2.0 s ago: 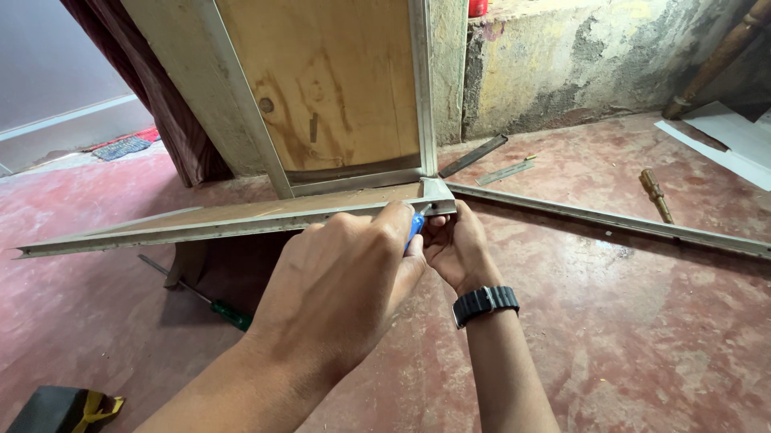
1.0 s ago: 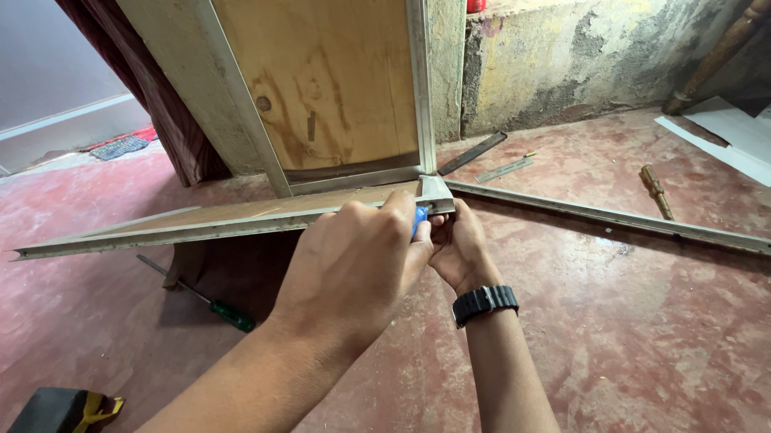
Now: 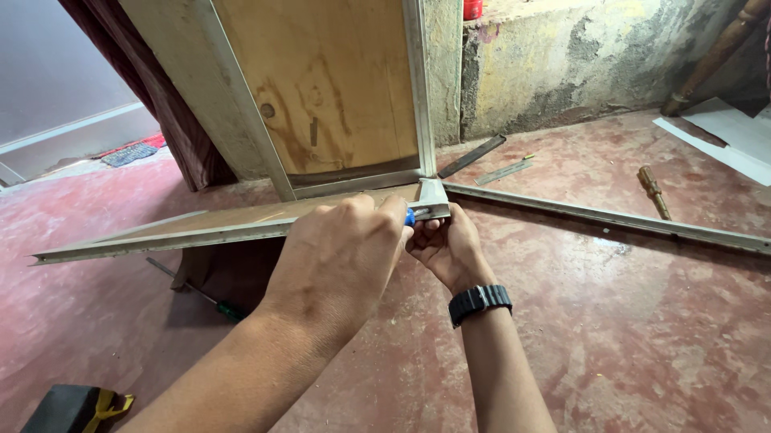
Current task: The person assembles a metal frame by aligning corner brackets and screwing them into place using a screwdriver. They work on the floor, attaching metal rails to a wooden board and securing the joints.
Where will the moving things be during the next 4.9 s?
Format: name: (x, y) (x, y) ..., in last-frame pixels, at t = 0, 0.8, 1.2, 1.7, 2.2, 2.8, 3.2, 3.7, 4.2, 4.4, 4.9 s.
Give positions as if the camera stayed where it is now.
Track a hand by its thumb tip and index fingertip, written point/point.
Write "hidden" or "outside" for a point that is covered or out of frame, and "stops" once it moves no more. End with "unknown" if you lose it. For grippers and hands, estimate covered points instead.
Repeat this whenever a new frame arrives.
blue-handled screwdriver: (408, 218) (396, 224) (381, 223) (383, 215) (377, 217) hidden hidden hidden hidden hidden hidden
aluminium-framed brown wooden panel: (275, 216) (273, 217) (248, 222) (237, 224) (237, 223) (263, 222) (266, 220) stops
left hand: (396, 229)/(382, 235) (406, 226)/(374, 225) (389, 221)/(367, 205) (393, 232)/(373, 223) (373, 221)/(363, 203) (398, 244)/(381, 230) (401, 253)/(381, 249) (409, 238)/(389, 244) (417, 253)/(413, 254) (425, 264)/(422, 238) (435, 263)/(428, 229)
right hand: (443, 205)/(435, 219) (443, 204)/(438, 221) (443, 204)/(437, 220) (446, 205)/(442, 224) (445, 205)/(433, 217) (450, 207)/(439, 210) (452, 208)/(438, 209) (452, 207)/(441, 211) (451, 205)/(424, 207) (456, 208)/(432, 212) (448, 208)/(431, 217)

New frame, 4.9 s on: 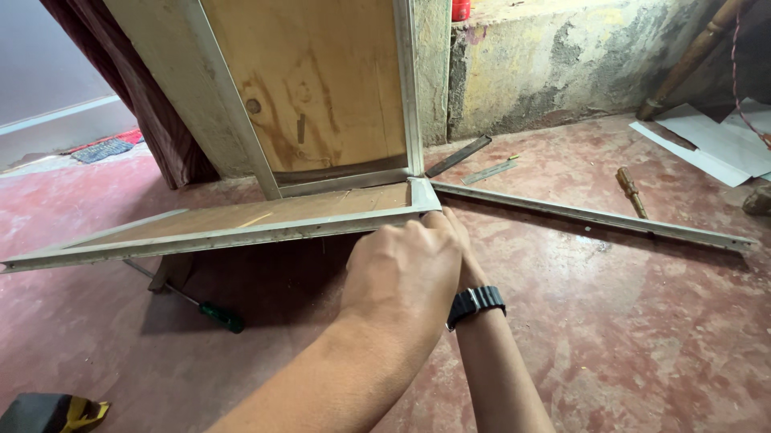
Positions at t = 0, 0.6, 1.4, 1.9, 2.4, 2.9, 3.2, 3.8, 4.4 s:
blue-handled screwdriver: hidden (403, 234) (415, 245) (400, 231) (384, 216) (366, 199) (354, 213) (386, 207) hidden
aluminium-framed brown wooden panel: (255, 218) (261, 218) (276, 235) (269, 217) (217, 207) (222, 212) (242, 206) (248, 208) (247, 210)
left hand: (424, 261)/(418, 227) (412, 236)/(410, 235) (405, 243)/(415, 243) (410, 223)/(406, 219) (389, 162)/(398, 171) (374, 208)/(368, 172) (349, 239)/(340, 213) (359, 249)/(370, 216) (402, 218)/(391, 236)
right hand: (436, 206)/(419, 215) (438, 212)/(419, 218) (434, 247)/(447, 250) (413, 235)/(433, 194) (405, 193)/(417, 171) (408, 204)/(415, 181) (409, 207)/(415, 186) (411, 209)/(417, 187) (418, 213)/(419, 183)

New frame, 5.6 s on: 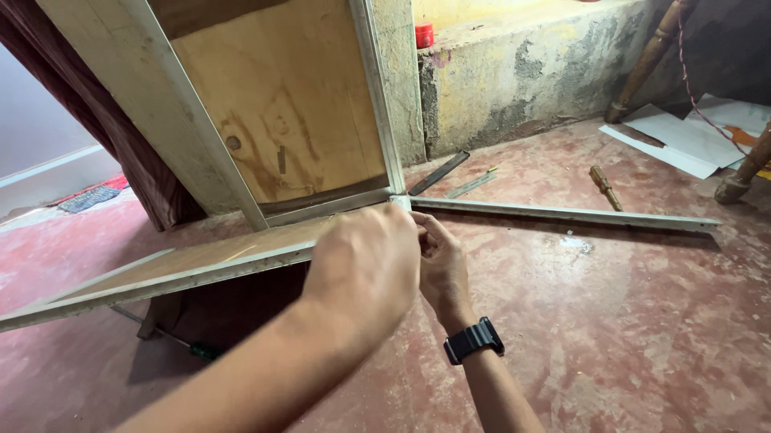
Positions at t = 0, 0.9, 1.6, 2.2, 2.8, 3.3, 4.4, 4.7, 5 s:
blue-handled screwdriver: hidden (388, 234) (361, 235) (357, 238) (378, 236) hidden hidden hidden hidden
aluminium-framed brown wooden panel: (235, 254) (235, 253) (215, 262) (200, 263) (213, 264) (230, 259) (240, 258) (247, 263) (255, 264)
left hand: (397, 237)/(385, 234) (361, 275)/(360, 268) (359, 259)/(350, 243) (350, 256)/(348, 228) (359, 240)/(355, 219) (381, 243)/(381, 237) (389, 285)/(389, 272) (397, 309)/(398, 280) (411, 299)/(402, 275)
right hand: (397, 241)/(401, 215) (391, 235)/(395, 211) (392, 239)/(398, 212) (392, 240)/(398, 214) (391, 239)/(398, 214) (398, 242)/(398, 215) (407, 233)/(397, 218) (402, 243)/(397, 224) (400, 254)/(396, 232)

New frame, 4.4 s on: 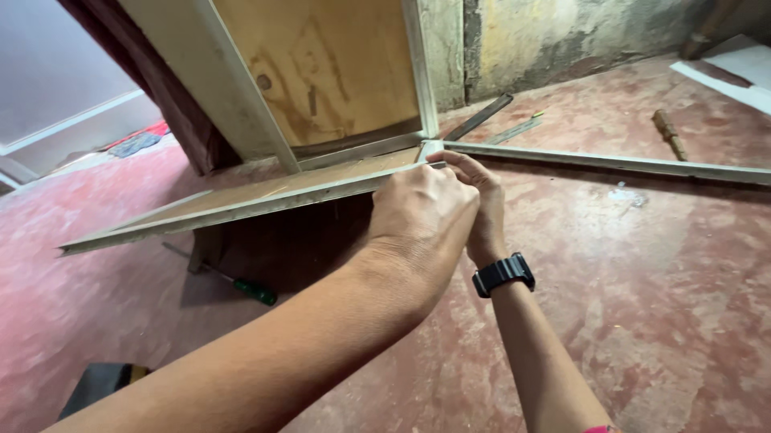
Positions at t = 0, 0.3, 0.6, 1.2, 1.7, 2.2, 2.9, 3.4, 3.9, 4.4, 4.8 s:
blue-handled screwdriver: hidden hidden hidden (426, 259) (428, 293) (391, 297) (375, 302) (372, 293) (335, 290) (362, 290) (370, 279)
aluminium-framed brown wooden panel: (272, 192) (279, 198) (286, 199) (293, 207) (294, 221) (284, 220) (276, 219) (260, 225) stops
left hand: (421, 224)/(422, 211) (428, 249)/(431, 220) (443, 240)/(435, 215) (445, 261)/(420, 270) (436, 282)/(432, 289) (377, 296)/(398, 295) (375, 307)/(359, 290) (375, 303)/(368, 274) (339, 306)/(341, 300) (371, 291)/(361, 290) (378, 281)/(372, 278)
right hand: (443, 173)/(433, 156) (436, 184)/(433, 163) (433, 195)/(431, 172) (441, 225)/(442, 209) (430, 218)/(430, 242) (424, 215)/(424, 238) (418, 209)/(424, 228) (421, 217)/(423, 238) (426, 224)/(413, 234) (425, 233)/(403, 237) (428, 231)/(422, 240)

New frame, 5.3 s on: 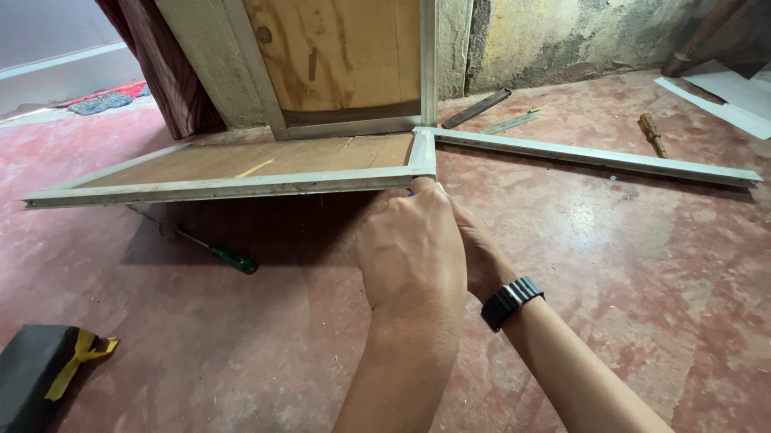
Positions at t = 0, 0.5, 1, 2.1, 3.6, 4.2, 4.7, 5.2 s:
blue-handled screwdriver: (407, 209) (415, 206) (406, 234) (415, 220) hidden hidden (429, 233) (435, 248)
aluminium-framed brown wooden panel: (265, 161) (266, 163) (265, 164) (267, 165) (273, 169) (272, 173) (273, 176) (279, 178)
left hand: (423, 212)/(416, 211) (422, 239)/(418, 182) (414, 259)/(403, 223) (413, 229)/(401, 228) (428, 226)/(414, 219) (437, 232)/(410, 210) (438, 242)/(418, 224) (448, 255)/(426, 241)
right hand: (437, 193)/(414, 204) (439, 177)/(419, 184) (441, 187)/(421, 192) (440, 194)/(420, 194) (437, 194)/(413, 203) (428, 205)/(406, 206) (451, 182)/(414, 212) (417, 190)/(419, 209)

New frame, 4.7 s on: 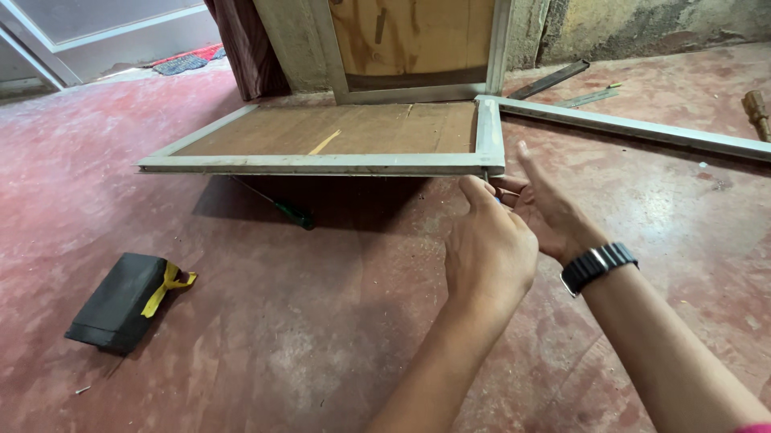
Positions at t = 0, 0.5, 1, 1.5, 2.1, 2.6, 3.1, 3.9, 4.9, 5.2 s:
blue-handled screwdriver: (496, 200) (499, 216) (476, 222) (476, 232) (463, 237) (465, 233) (468, 236) (463, 250) (461, 256) (460, 257)
aluminium-framed brown wooden panel: (340, 133) (344, 138) (341, 145) (344, 146) (343, 143) (343, 146) stops
left hand: (506, 208)/(485, 190) (513, 224)/(490, 209) (480, 225)/(478, 222) (489, 232)/(476, 238) (458, 225)/(463, 228) (478, 246)/(467, 238) (460, 225)/(482, 218) (469, 237)/(481, 253) (461, 255)/(476, 275) (447, 257)/(467, 263)
right hand: (521, 151)/(477, 180) (480, 159)/(480, 179) (475, 170)/(478, 193) (476, 171)/(478, 189) (475, 171)/(474, 193) (473, 171)/(476, 192) (469, 170)/(468, 195) (472, 205)/(459, 204) (478, 187)/(475, 197) (478, 188)/(476, 200)

